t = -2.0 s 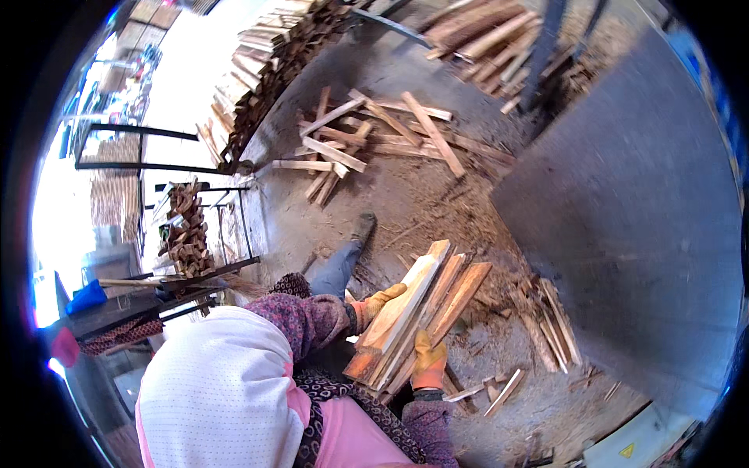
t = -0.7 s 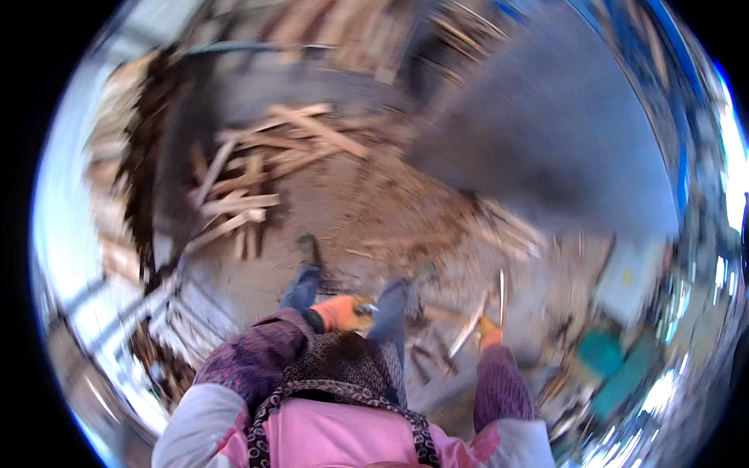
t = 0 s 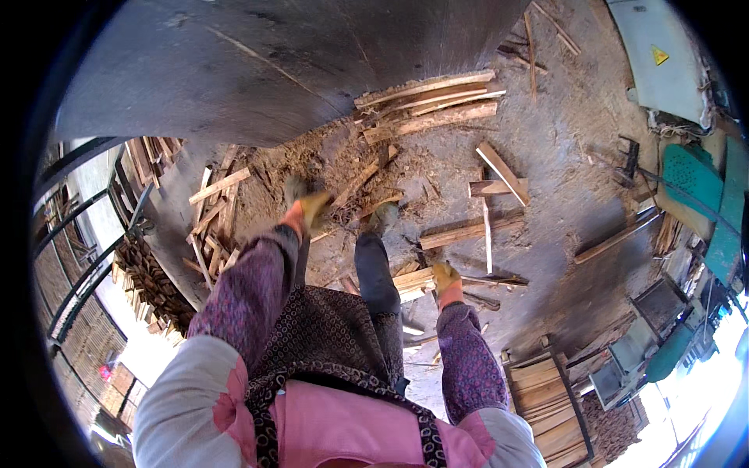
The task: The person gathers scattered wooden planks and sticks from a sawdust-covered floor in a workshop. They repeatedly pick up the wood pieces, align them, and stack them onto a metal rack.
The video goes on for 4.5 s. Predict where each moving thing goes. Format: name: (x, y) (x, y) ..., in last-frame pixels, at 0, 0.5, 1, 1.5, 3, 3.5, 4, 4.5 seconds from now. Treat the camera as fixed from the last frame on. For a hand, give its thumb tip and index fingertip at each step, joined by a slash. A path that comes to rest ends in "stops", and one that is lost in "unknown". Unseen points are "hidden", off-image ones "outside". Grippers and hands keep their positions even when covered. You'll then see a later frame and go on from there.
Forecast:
bundle of short bark-edged planks: (429, 104) (419, 105) (423, 120) (438, 123) (363, 171) (349, 190) (311, 233) (264, 273)
left hand: (324, 196)/(325, 194) (346, 93)/(348, 98) (366, 126)/(374, 137) (391, 118)/(386, 111) (365, 136)/(374, 147) (340, 172)/(352, 178) (266, 254)/(282, 251) (221, 298)/(231, 293)
right hand: (434, 261)/(433, 261) (422, 128)/(415, 131) (438, 132)/(428, 124) (443, 140)/(434, 134) (396, 165)/(382, 158) (372, 186)/(352, 184) (297, 244)/(285, 250) (230, 289)/(236, 294)

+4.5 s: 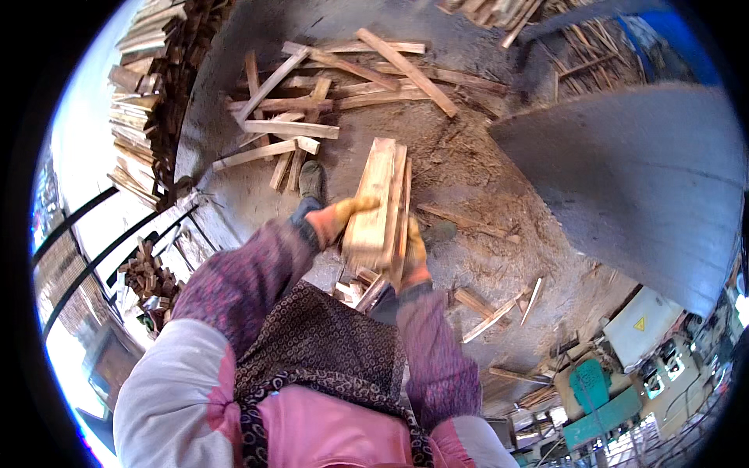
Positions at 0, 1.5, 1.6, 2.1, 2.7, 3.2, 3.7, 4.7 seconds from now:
bundle of long pale and brown sticks: (302, 103) (302, 103) (302, 103) (302, 103) (292, 122) (285, 122) (290, 120) (292, 128)
left hand: (374, 202)/(387, 211) (242, 189)/(245, 174) (292, 191)/(299, 175) (313, 159)/(315, 165) (265, 143)/(267, 148) (270, 136)/(276, 135) (272, 142)/(279, 135) (266, 139)/(276, 136)
right hand: (411, 217)/(381, 213) (329, 165)/(354, 161) (427, 160)/(449, 163) (395, 112)/(406, 114) (411, 74)/(421, 67) (263, 91)/(256, 77) (244, 101)/(234, 90) (295, 109)/(302, 108)

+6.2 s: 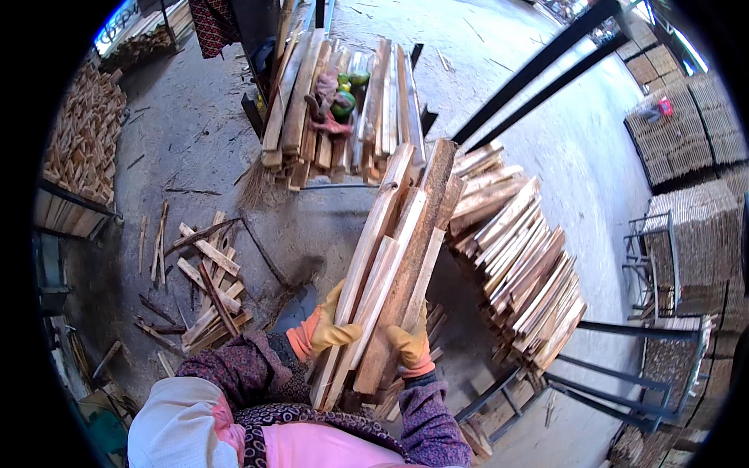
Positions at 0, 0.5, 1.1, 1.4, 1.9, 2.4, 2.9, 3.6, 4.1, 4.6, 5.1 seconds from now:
bundle of long pale and brown sticks: (386, 271) (339, 114) (383, 83) (397, 90) (396, 89) (395, 85) (393, 76) (388, 44) stops
large green-yellow citrus fruit: (342, 106) (342, 106) (342, 106) (342, 106) (343, 104) (344, 101) (347, 103) (288, 63) (290, 90) (288, 81) (296, 64)
dusty red cloth glove: (325, 103) (325, 103) (325, 103) (325, 103) (325, 103) (326, 96) (330, 105) (312, 110) (352, 60) (309, 47) (311, 43)
left hand: (352, 317)/(351, 289) (289, 125)/(319, 126) (395, 102)/(373, 79) (367, 91)/(361, 73) (343, 120)/(353, 94) (331, 109)/(349, 90) (342, 111)/(355, 103) (297, 69)/(291, 56) (298, 97)/(292, 83) (299, 86)/(284, 75) (303, 75)/(286, 57)
right hand: (390, 324)/(408, 289) (345, 143)/(361, 133) (392, 89)/(403, 84) (394, 95)/(407, 93) (399, 95)/(415, 93) (406, 87)/(420, 90) (387, 84)/(415, 77) (337, 144)/(333, 133) (346, 57)/(346, 53) (318, 59)/(323, 48) (346, 89)/(338, 86)

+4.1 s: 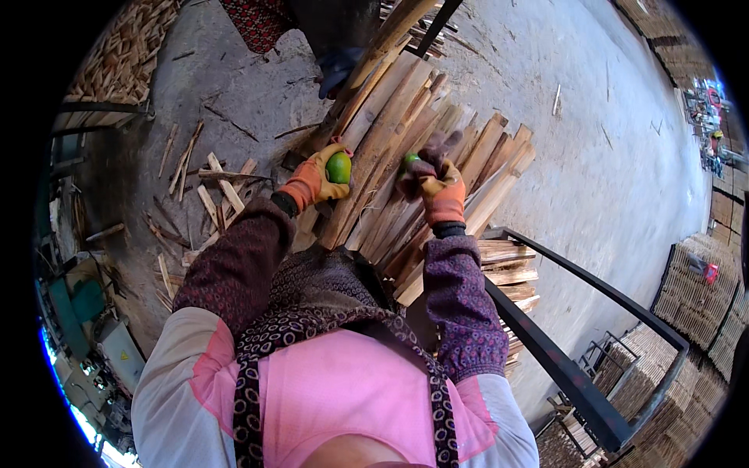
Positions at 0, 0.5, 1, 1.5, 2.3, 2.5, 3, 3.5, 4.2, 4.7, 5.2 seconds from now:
large green-yellow citrus fruit: (338, 168) (339, 160) (358, 136) (351, 137) stops
small round green citrus fruit: (411, 160) hidden hidden hidden (376, 108) stops
oval green citrus fruit: (437, 165) (437, 165) (437, 165) (437, 165) (437, 165) (437, 165) (412, 144) (384, 123) (347, 147) stops
dusty red cloth glove: (428, 161) (389, 95) (393, 93) (393, 93) (393, 93) (393, 93) (393, 93) (393, 93) (393, 93) (393, 93) hidden
left hand: (344, 186)/(346, 149) (349, 177)/(339, 137) (361, 154)/(350, 112) (348, 154)/(337, 116) (367, 124)/(369, 99) (364, 114)/(367, 90) (353, 109)/(357, 94) (355, 103)/(362, 92) (344, 110)/(348, 94) (340, 168)/(340, 133) (322, 307)/(341, 300)
right hand: (420, 167)/(424, 155) (388, 140)/(404, 114) (408, 169)/(404, 155) (405, 177)/(403, 169) (382, 130)/(383, 96) (436, 135)/(443, 120) (419, 169)/(430, 157) (387, 116)/(399, 113) (405, 166)/(408, 162) (381, 324)/(387, 315) (297, 374)/(294, 371)

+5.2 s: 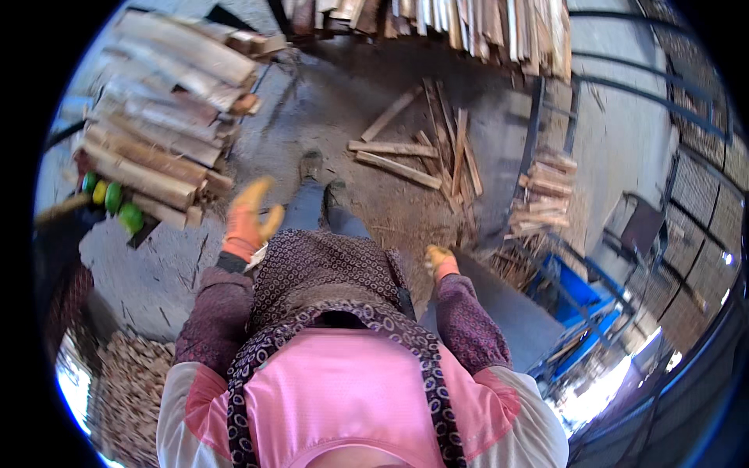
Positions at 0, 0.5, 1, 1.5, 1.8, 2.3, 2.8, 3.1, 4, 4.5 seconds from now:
bundle of long reddish-brown sticks: (427, 143) (427, 143) (427, 143) (416, 153) (413, 155) (427, 161) (425, 164) (430, 157) (429, 162) (426, 155)
left hand: (275, 206)/(267, 179) (346, 195)/(338, 177) (373, 161)/(360, 146) (363, 121)/(361, 103) (324, 90)/(315, 85) (404, 176)/(402, 175) (399, 170)/(397, 178) (403, 153)/(407, 161) (400, 148)/(406, 150) (409, 147)/(415, 155)
right hand: (425, 245)/(425, 247) (417, 274)/(416, 275) (450, 180)/(455, 179) (434, 156)/(439, 150) (406, 152)/(403, 144) (452, 158)/(469, 151) (471, 165)/(480, 155) (455, 162)/(461, 152) (464, 199)/(468, 197) (444, 162)/(448, 162)

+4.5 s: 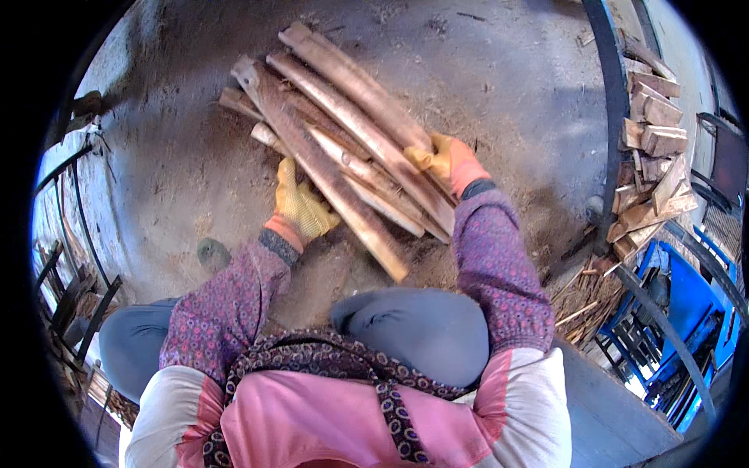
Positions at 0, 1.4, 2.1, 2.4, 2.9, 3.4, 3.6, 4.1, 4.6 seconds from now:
bundle of long reddish-brown sticks: (345, 152) (382, 148) (390, 193) (396, 272) (319, 338) outside hidden hidden hidden
left hand: (285, 156)/(333, 162) (349, 175)/(370, 168) (364, 168)/(392, 182) (389, 288)/(391, 254) (278, 263)/(314, 267) (120, 430)/(151, 410) unknown
right hand: (409, 150)/(431, 142) (417, 185)/(407, 199) (432, 180)/(415, 184) (449, 266)/(421, 267) (356, 295)/(340, 288) outside/(202, 389) unknown

